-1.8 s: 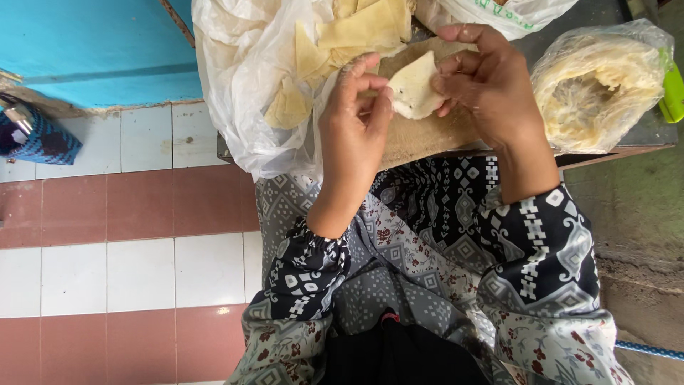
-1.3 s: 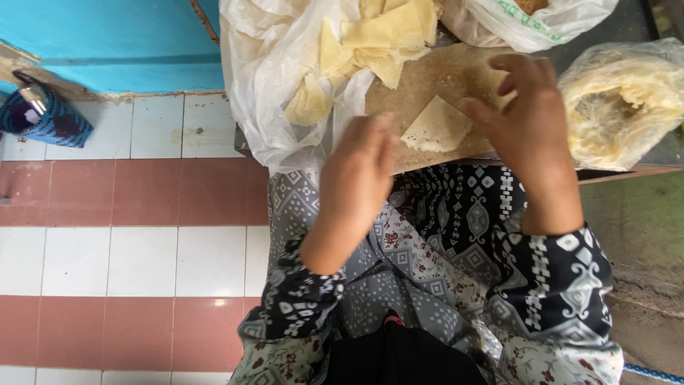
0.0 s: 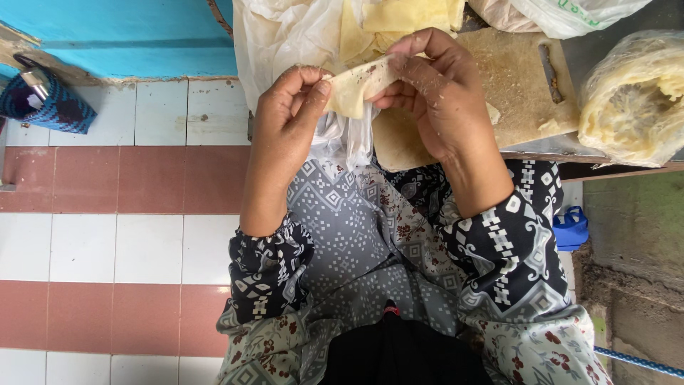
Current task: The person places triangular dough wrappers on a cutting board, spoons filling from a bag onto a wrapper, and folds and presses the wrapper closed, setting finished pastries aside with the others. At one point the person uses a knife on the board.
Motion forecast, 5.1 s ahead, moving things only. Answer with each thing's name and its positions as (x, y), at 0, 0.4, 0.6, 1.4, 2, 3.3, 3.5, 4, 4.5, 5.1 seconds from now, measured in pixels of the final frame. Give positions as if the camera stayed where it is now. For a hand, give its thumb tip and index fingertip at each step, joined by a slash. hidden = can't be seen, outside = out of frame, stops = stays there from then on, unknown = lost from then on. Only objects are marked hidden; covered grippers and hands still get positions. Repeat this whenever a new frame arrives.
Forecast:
pale torn dough wrapper: (357, 86) (343, 92) (330, 87) (298, 80) (257, 55) hidden hidden (329, 101) stops
small yellowish dough scrap: hidden hidden hidden hidden hidden (376, 29) (366, 33) (325, 27) (361, 47) (491, 97)
left hand: (325, 81)/(333, 79) (343, 92)/(328, 80) (337, 86)/(322, 70) (283, 62)/(283, 61) (268, 61)/(249, 44) (350, 70)/(336, 47) (369, 49)/(350, 22) (330, 44)/(343, 26) (359, 66)/(366, 65) (445, 100)/(452, 89)
right hand: (401, 56)/(395, 53) (363, 94)/(364, 61) (354, 96)/(359, 74) (426, 19)/(431, 1) (324, 72)/(312, 29) (395, 2)/(393, 4) (389, 8)/(385, 15) (381, 33)/(376, 18) (377, 53)/(378, 42) (498, 94)/(507, 84)

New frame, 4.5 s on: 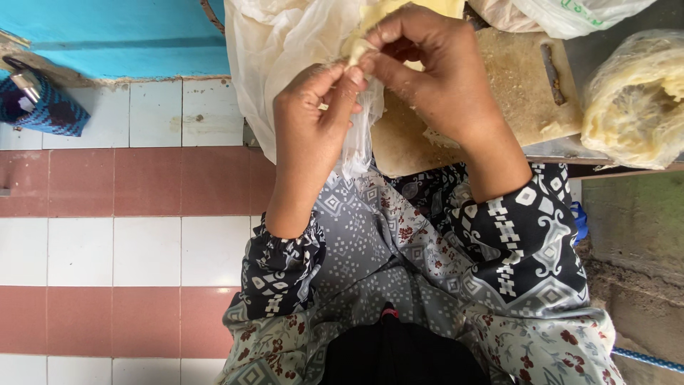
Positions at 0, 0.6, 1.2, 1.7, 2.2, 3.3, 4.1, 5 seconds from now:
small yellowish dough scrap: (358, 52) (487, 100) (466, 108) (458, 136) stops
left hand: (356, 69)/(363, 68) (445, 101)/(452, 91) (429, 113)/(440, 101) (408, 152)/(422, 134) (399, 114)/(398, 94) (426, 126)/(414, 113) (427, 124)/(420, 123) (434, 128)/(416, 137)
right hand: (375, 55)/(375, 44) (498, 94)/(508, 84) (477, 102)/(476, 87) (487, 161)/(471, 150) (651, 135)/(633, 113) (639, 117)/(609, 99) (588, 137)/(567, 116) (498, 126)/(470, 99)

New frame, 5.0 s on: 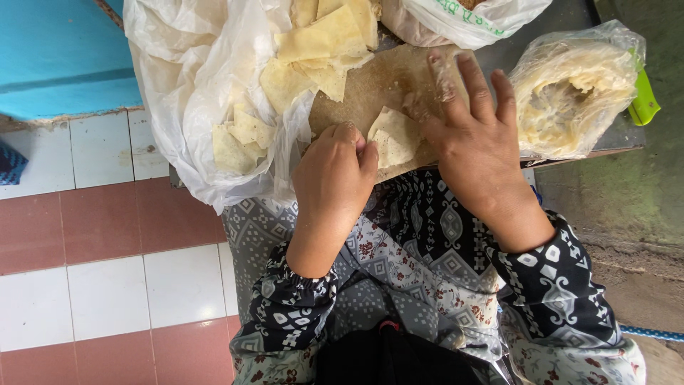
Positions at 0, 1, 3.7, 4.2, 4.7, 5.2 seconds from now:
small translucent plastic spoon: hidden hidden hidden hidden (450, 108) (418, 147)
right hand: (434, 133)/(404, 110) (373, 107)/(329, 43) unknown

